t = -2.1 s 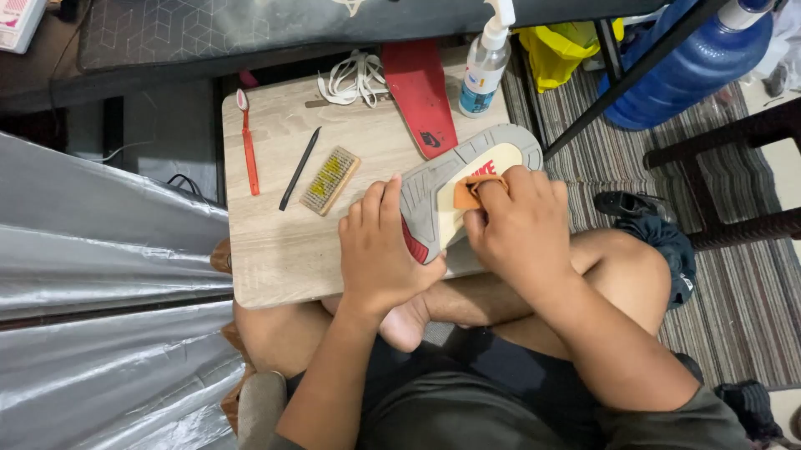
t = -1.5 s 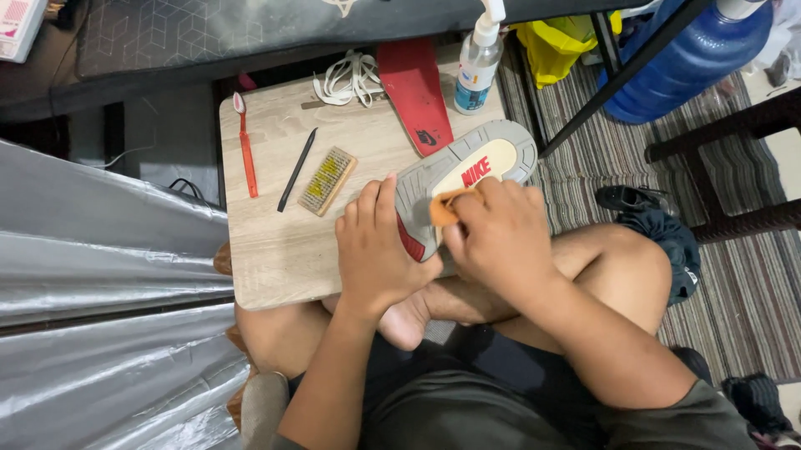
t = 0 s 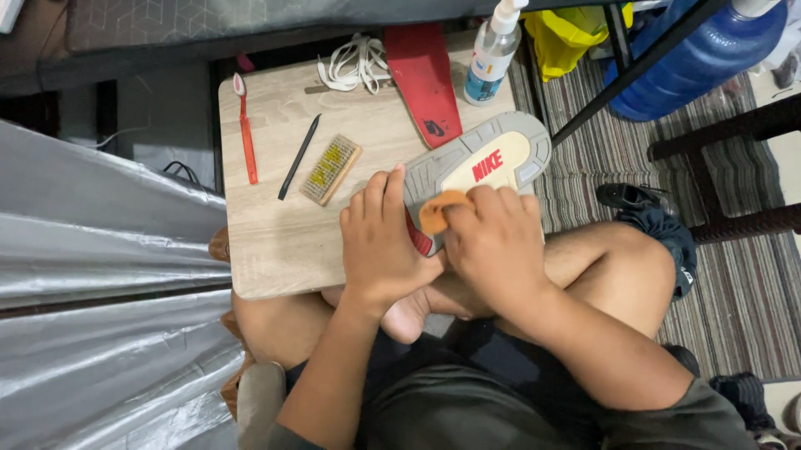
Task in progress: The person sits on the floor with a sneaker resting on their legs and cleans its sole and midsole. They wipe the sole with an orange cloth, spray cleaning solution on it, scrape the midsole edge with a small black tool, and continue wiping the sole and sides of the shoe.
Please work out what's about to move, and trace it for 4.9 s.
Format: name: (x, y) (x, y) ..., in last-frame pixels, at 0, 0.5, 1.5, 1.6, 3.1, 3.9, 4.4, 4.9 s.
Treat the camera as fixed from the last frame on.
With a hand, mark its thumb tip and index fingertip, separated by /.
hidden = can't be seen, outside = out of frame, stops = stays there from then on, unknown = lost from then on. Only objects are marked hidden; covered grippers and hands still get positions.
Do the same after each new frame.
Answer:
orange cloth: (441, 210) (448, 222) (502, 189) (515, 187) (477, 184) (486, 175) (467, 158) (469, 154)
left hand: (434, 251)/(401, 165) (434, 249)/(396, 163) (447, 247)/(400, 164) (446, 245)/(399, 164) (446, 246)/(399, 163) (444, 246)/(398, 163) (444, 246)/(397, 165) (453, 247)/(399, 166)
right hand: (451, 220)/(452, 216) (458, 229)/(453, 224) (511, 158)/(514, 147) (524, 151)/(528, 139) (484, 164)/(488, 158) (498, 174)/(500, 163) (463, 180)/(471, 166) (459, 176)/(477, 170)

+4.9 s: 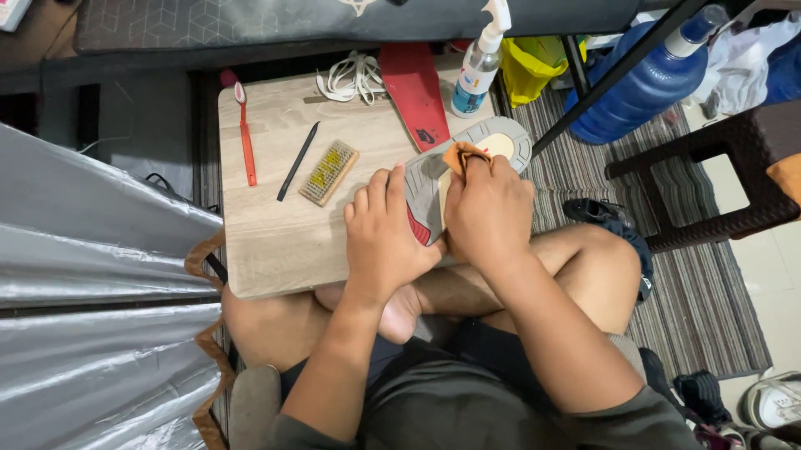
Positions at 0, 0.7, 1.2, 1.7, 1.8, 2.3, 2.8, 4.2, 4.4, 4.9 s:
orange cloth: (462, 157) (519, 201) (475, 188) (456, 164) (455, 166) (451, 179) (453, 190) (494, 179) (468, 174) (509, 274)
right hand: (452, 177)/(468, 172) (525, 175)/(528, 165) (476, 177)/(479, 174) (465, 180)/(470, 170) (464, 181)/(470, 172) (460, 191)/(465, 184) (472, 192)/(474, 184) (503, 167)/(511, 164) (477, 189)/(485, 188) (502, 255)/(513, 263)

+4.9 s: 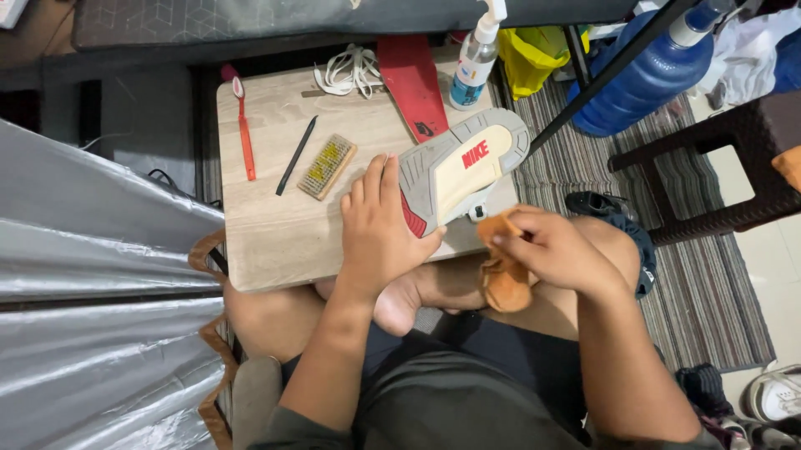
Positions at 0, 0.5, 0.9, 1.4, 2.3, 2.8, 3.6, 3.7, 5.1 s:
orange cloth: (504, 262) (490, 285) (466, 330) (544, 233) (463, 177) (465, 183) (435, 229) (446, 257) (430, 276)
left hand: (438, 234)/(396, 156) (461, 298)/(449, 217) (468, 367)/(454, 331) (452, 313)/(441, 276) (429, 234)/(404, 155) (435, 233)/(403, 155) (424, 243)/(403, 155) (425, 243)/(401, 153) (396, 321)/(394, 293)
right hand: (498, 244)/(508, 252) (505, 298)/(505, 301) (503, 346)/(498, 341) (587, 229)/(577, 218) (432, 223)/(425, 216) (461, 211)/(446, 198) (444, 239)/(426, 232) (449, 247)/(436, 237) (485, 235)/(465, 239)

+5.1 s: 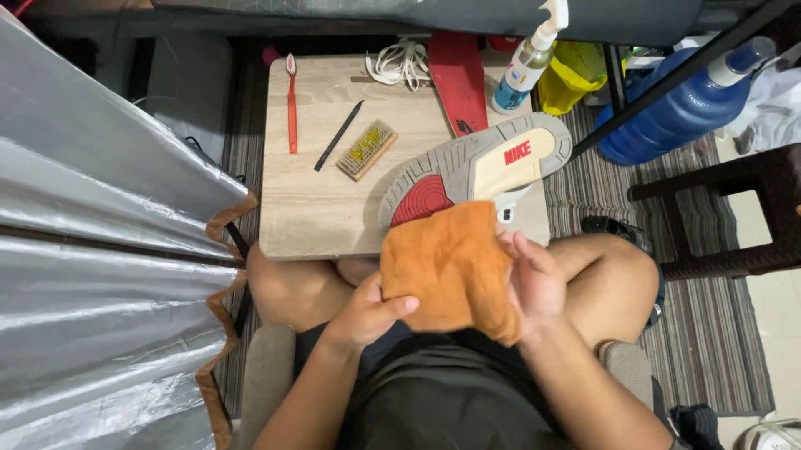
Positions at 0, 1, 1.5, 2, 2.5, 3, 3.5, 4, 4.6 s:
orange cloth: (451, 269) (444, 320) (434, 328) (440, 332) (376, 262) (320, 211) (336, 208) stops
left hand: (417, 304)/(418, 277) (379, 326)/(397, 315) (397, 341)/(405, 312) (408, 353)/(398, 342) (352, 225)/(348, 223) (308, 207)/(280, 189) (321, 160)/(313, 157) (319, 164)/(301, 161) (341, 168)/(336, 161)
right hand: (516, 232)/(495, 235) (497, 277)/(476, 284) (448, 324)/(445, 312) (460, 314)/(453, 303) (431, 285)/(424, 277) (432, 299)/(424, 290) (436, 301)/(428, 293) (434, 303)/(427, 296) (446, 287)/(455, 241)

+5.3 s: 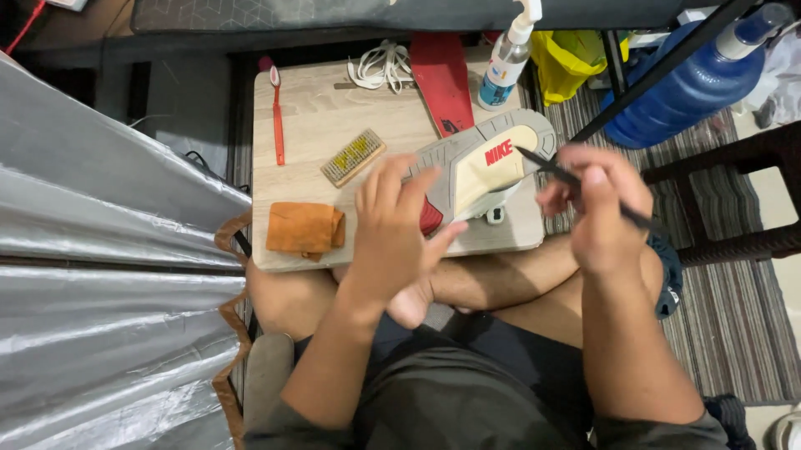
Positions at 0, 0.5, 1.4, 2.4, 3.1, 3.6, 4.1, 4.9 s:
grey and red Nike sneaker: (461, 177) (476, 184) stops
thin black scraper tool: (582, 186) (574, 192) (555, 229) (552, 235) (552, 239) (551, 238) (558, 232) (576, 234)
left hand: (467, 224)/(436, 171) (494, 231)/(438, 156) (485, 222)/(455, 153) (485, 220)/(456, 154) (485, 222)/(458, 154) (485, 224)/(458, 154) (485, 225)/(458, 155) (492, 236)/(463, 153)
right hand: (598, 170)/(564, 156) (552, 190)/(538, 179) (503, 216)/(509, 211) (507, 215)/(512, 218) (507, 218)/(512, 220) (505, 218)/(512, 220) (507, 218)/(513, 223) (527, 216)/(527, 213)

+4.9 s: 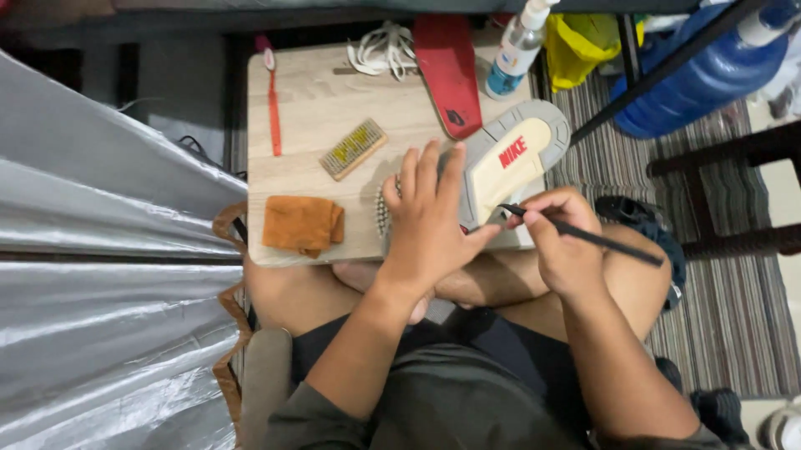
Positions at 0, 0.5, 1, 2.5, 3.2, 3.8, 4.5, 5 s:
grey and red Nike sneaker: (481, 179) (458, 183) (458, 183) (471, 182) (473, 178) (473, 178) (472, 179) (458, 180)
thin black scraper tool: (581, 234) (473, 339) (260, 239) (423, 214) (424, 212) (426, 210) (424, 212) (370, 275)
clear spray bottle with blue label: (517, 51) (517, 51) (517, 51) (619, 18) (526, 282) (522, 279) (558, 268) (428, 268)
left hand: (492, 234)/(462, 146) (461, 320)/(475, 299) (286, 226)/(282, 212) (451, 269)/(409, 181) (451, 270)/(407, 179) (454, 269)/(408, 179) (451, 270)/(406, 180) (427, 288)/(407, 239)
right hand: (529, 213)/(529, 210) (443, 304)/(432, 273) (413, 270)/(434, 268) outside (506, 246)/(497, 236) (501, 239)/(495, 236) (552, 236)/(539, 203) (421, 298)/(429, 201)

